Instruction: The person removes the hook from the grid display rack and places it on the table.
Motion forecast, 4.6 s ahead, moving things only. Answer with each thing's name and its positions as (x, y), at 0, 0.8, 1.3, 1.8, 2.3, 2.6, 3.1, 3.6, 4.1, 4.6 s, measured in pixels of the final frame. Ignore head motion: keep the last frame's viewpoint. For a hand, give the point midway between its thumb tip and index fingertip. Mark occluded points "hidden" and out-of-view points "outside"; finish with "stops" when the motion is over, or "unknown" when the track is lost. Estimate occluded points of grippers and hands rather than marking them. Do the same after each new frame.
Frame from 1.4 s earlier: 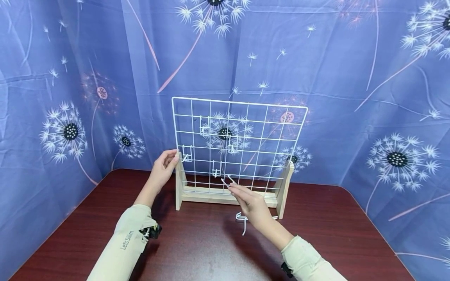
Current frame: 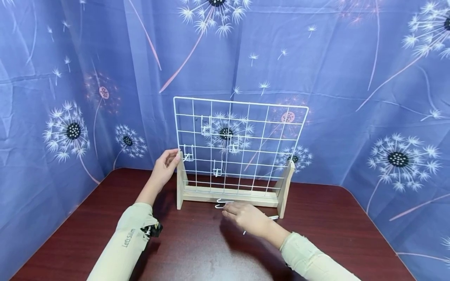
white metal display hook: (222, 204) (220, 211) (220, 213) (220, 216) stops
right hand: (230, 215) (226, 222) (225, 225) (225, 229) (225, 231) (226, 229) (224, 216) (225, 200) (235, 177) (241, 161)

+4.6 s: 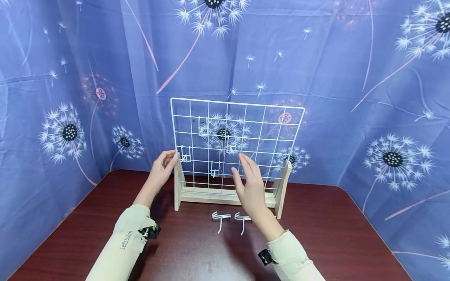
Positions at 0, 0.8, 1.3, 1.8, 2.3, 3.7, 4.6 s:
white metal display hook: (231, 149) (231, 149) (231, 149) (232, 147) (232, 144) (237, 146) (228, 158)
right hand: (238, 162) (233, 149) (233, 147) (232, 148) (232, 145) (239, 149) (231, 163)

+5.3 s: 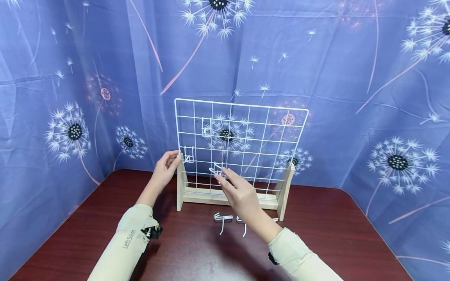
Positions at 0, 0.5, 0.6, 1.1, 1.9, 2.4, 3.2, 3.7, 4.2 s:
white metal display hook: (217, 170) (210, 179) (209, 181) (203, 189) (198, 199) (198, 200) (198, 209) (199, 213) (198, 214)
right hand: (220, 179) (212, 189) (212, 190) (206, 198) (202, 209) (202, 209) (201, 217) (203, 220) (201, 223)

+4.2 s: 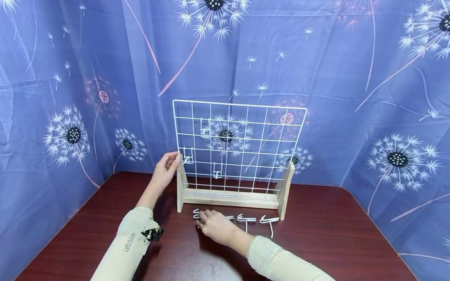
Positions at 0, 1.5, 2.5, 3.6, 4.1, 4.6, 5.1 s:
right hand: (201, 224) (201, 230) (206, 210) (212, 178) (218, 173) stops

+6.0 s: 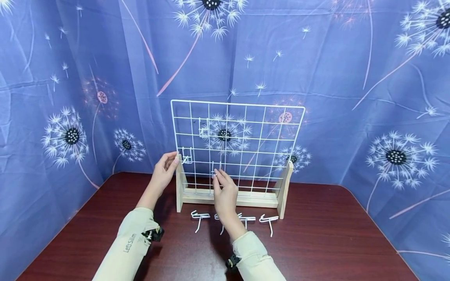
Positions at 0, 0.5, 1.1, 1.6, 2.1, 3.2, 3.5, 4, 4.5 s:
white metal display hook: (217, 170) (217, 167) (218, 168) (219, 169) (221, 171) (233, 180) (237, 180) (244, 183) (250, 188)
right hand: (217, 172) (217, 169) (218, 171) (220, 172) (222, 174) (235, 185) (240, 188) (247, 190) (255, 197)

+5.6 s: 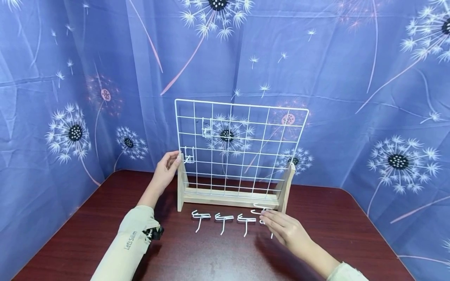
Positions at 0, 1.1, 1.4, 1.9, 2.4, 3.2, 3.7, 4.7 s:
white metal display hook: (260, 209) (260, 224) (260, 227) (260, 228) (260, 230) (261, 237) stops
right hand: (266, 221) (267, 233) (267, 237) (266, 242) (266, 244) (264, 245) (251, 227) (234, 185)

